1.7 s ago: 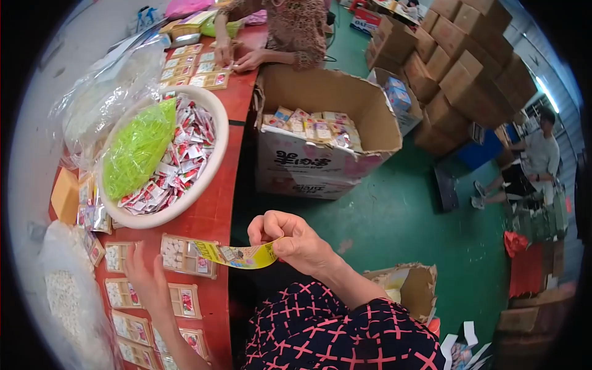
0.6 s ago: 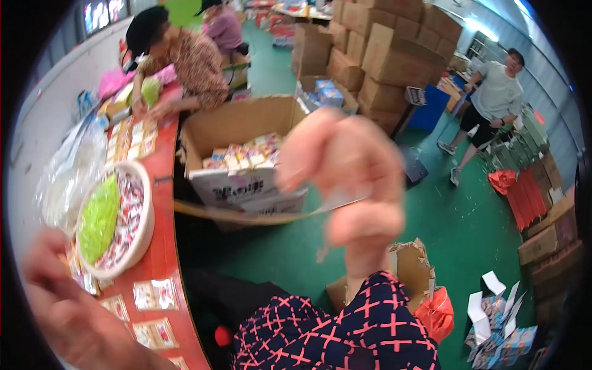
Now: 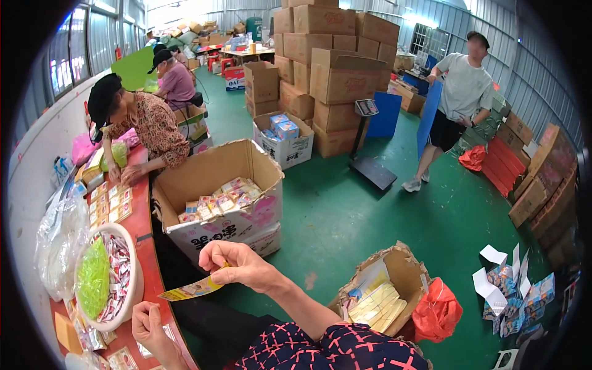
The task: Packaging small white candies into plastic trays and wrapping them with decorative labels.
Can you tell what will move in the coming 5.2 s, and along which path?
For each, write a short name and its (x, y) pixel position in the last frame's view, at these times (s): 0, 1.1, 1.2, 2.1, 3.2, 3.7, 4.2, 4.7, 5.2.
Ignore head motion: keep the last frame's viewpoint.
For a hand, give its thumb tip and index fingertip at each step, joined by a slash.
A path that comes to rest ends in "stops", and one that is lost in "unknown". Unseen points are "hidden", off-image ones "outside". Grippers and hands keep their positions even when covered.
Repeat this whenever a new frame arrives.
yellow label strip: (194, 290) (181, 306) (180, 308) (169, 351) (165, 323) (160, 311) (156, 313) (160, 334) (165, 336)
left hand: (153, 306)/(152, 323) (164, 319)/(163, 337) (164, 320)/(163, 339) (153, 357)/outside (196, 360)/(186, 357) (184, 358)/(169, 357) (187, 365)/(173, 364) (163, 348)/(150, 348) (165, 352)/(157, 357)
right hand: (215, 280)/(229, 266) (196, 298)/(208, 283) (195, 300)/(206, 284) (177, 343)/(180, 325) (158, 300)/(163, 288) (156, 287)/(162, 275) (151, 291)/(158, 279) (151, 306)/(155, 296) (155, 316)/(154, 309)

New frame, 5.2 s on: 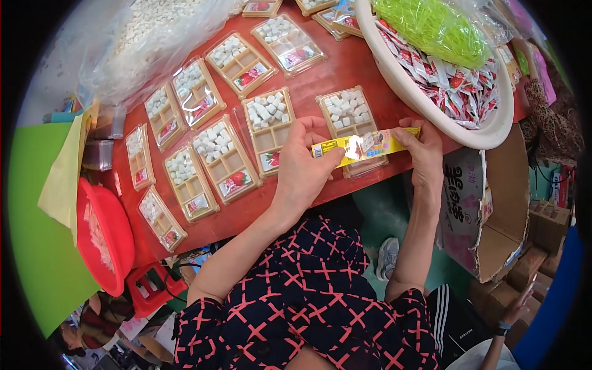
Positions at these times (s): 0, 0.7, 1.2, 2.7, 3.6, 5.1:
yellow label strip: (364, 146) (360, 139) (358, 140) (364, 189) (356, 208) (309, 245)
beige plastic candy tray: (352, 130) (352, 130) (351, 132) (365, 179) (359, 189) (347, 274)
left hand: (341, 149)/(325, 123) (330, 146)/(316, 121) (328, 149)/(315, 121) (335, 184)/(331, 150) (333, 211)/(323, 188) (313, 234)/(305, 189)
right hand: (394, 130)/(401, 124) (385, 119)/(398, 122) (379, 120)/(396, 125) (380, 177)/(383, 174) (377, 202)/(409, 196) (354, 249)/(355, 236)

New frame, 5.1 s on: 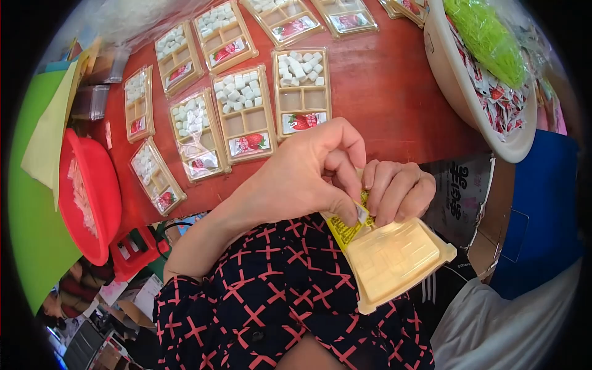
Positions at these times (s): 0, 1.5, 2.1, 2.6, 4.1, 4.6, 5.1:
beige plastic candy tray: (398, 262) outside hidden hidden hidden hidden hidden
label sheet with yellow backing: (50, 134) (50, 134) (50, 134) (46, 119) hidden hidden (38, 166)
left hand: (354, 213)/(354, 161) (230, 125)/(227, 94) (127, 165)/(125, 155) (41, 182)/(25, 186) unknown
right hand: (400, 234)/(398, 221) outside (117, 42)/(109, 36) (69, 78)/(77, 78) unknown

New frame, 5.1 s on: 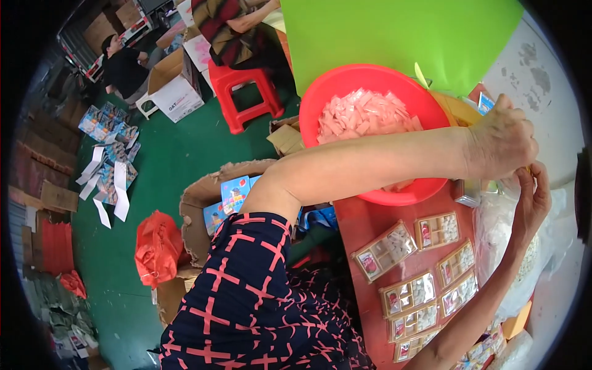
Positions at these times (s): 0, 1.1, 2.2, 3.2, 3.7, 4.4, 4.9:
label sheet with yellow backing: (458, 109) (480, 148) (477, 163) (480, 174) (484, 179) (487, 182) (488, 186)
yellow label strip: hidden (493, 155) (474, 164) (482, 178) (484, 180) (488, 182) (486, 188)
left hand: (512, 156)/(512, 150) (506, 147)/(507, 150) (505, 154)/(505, 152) (515, 168)/(514, 167) (521, 187)/(517, 182) (519, 190)/(514, 188) (522, 191)/(513, 197)
right hand: (522, 168)/(522, 162) (508, 176)/(517, 161) (509, 189)/(513, 181) (513, 199)/(525, 191) (522, 198)/(530, 195) (519, 195)/(523, 194) (518, 202)/(522, 201)

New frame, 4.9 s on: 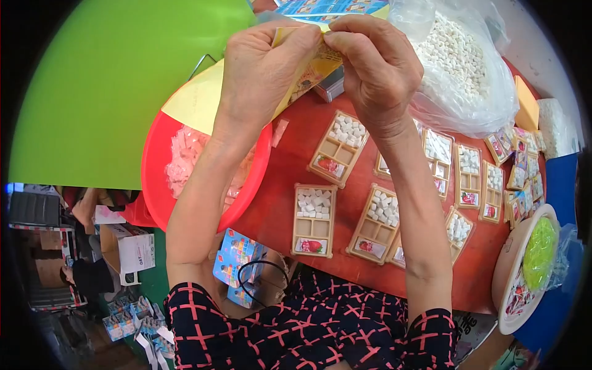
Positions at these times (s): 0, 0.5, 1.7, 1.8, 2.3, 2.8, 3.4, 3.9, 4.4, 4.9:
label sheet with yellow backing: (296, 74) (287, 74) (258, 55) (290, 65) (289, 72) (274, 84) (301, 131) (358, 90) (265, 60) (234, 55)
yellow label strip: (313, 70) (307, 65) (291, 73) (298, 88) (353, 84) (359, 89) (383, 122) (396, 93) (495, 261) (478, 286)
left hand: (315, 27)/(324, 43) (301, 22)/(307, 31) (293, 186)/(298, 151) (291, 65)/(297, 24) (329, 34)/(324, 28) (340, 23)/(338, 30) (368, 24)/(367, 37) outside unknown
right hand: (337, 38)/(330, 33) (361, 32)/outside (311, 42)/(308, 36) (329, 49)/(323, 39) (360, 43)/(363, 30) (377, 50)/(355, 20) (404, 45)/(390, 21) (444, 44)/(448, 39) (526, 282)/(525, 264) (504, 302)/(496, 299)

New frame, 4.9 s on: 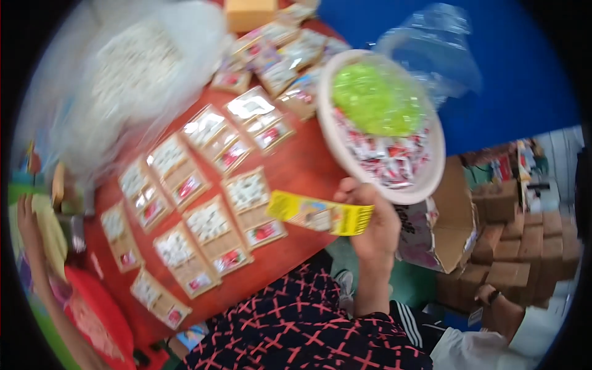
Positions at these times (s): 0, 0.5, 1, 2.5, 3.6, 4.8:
beige plastic candy tray: (253, 207) (253, 207) (284, 214) (285, 212) (291, 228) (326, 235)
yellow label strip: (319, 215) (345, 234) (337, 225) (286, 218) (293, 233) (322, 248)
left hand: (33, 211)/(31, 193) (228, 196)/(215, 172) (265, 202)/(248, 187) (264, 221)/(244, 202) (279, 240)/(257, 219) (288, 243)/(274, 229)
right hand: (375, 193)/(359, 201) (408, 216)/(395, 221) (400, 205)/(390, 217) (310, 199)/(329, 202) (306, 224)/(325, 220) (336, 245)/(359, 246)

